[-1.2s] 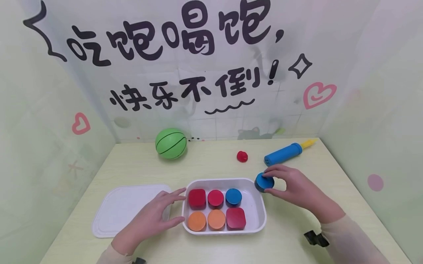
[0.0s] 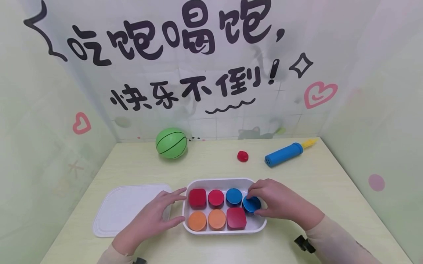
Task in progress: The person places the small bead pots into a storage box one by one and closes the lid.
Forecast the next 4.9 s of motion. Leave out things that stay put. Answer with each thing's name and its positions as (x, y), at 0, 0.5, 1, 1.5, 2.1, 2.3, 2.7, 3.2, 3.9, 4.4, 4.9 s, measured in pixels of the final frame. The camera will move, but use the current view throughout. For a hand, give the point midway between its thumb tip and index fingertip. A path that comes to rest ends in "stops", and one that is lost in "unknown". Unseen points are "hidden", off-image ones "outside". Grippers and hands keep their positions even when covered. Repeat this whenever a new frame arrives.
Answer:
white plastic box lid: (130, 208) (130, 208) (130, 208) (130, 208) (130, 208) (130, 208) (130, 208) (130, 208) (130, 208) (130, 210) (124, 200)
right hand: (252, 209) (251, 210) (256, 201) (262, 201) stops

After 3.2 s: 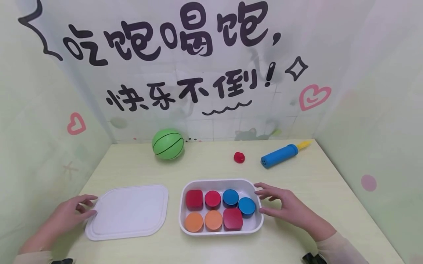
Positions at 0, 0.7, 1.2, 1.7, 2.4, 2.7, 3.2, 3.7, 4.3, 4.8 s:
white plastic box lid: (128, 212) (128, 212) (127, 212) (122, 202) (157, 180) (187, 183) (216, 193) (222, 199) (221, 198) (222, 192)
left hand: (96, 207) (94, 210) (92, 205) (84, 196) (117, 177) (144, 178) (171, 186) (176, 189) (176, 188) (172, 189)
right hand: (258, 199) (258, 199) (257, 200) (258, 199) (257, 200) (258, 203) (261, 199) (268, 194) (268, 193) (271, 190)

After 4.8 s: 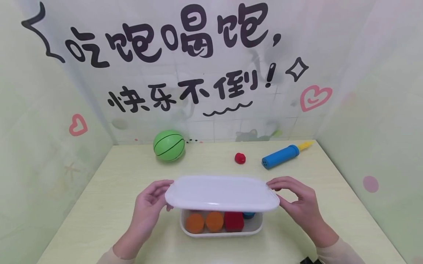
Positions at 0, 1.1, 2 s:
white plastic box lid: (222, 193) (221, 203) (221, 207)
left hand: (172, 190) (183, 200) (183, 203)
right hand: (272, 191) (261, 203) (258, 202)

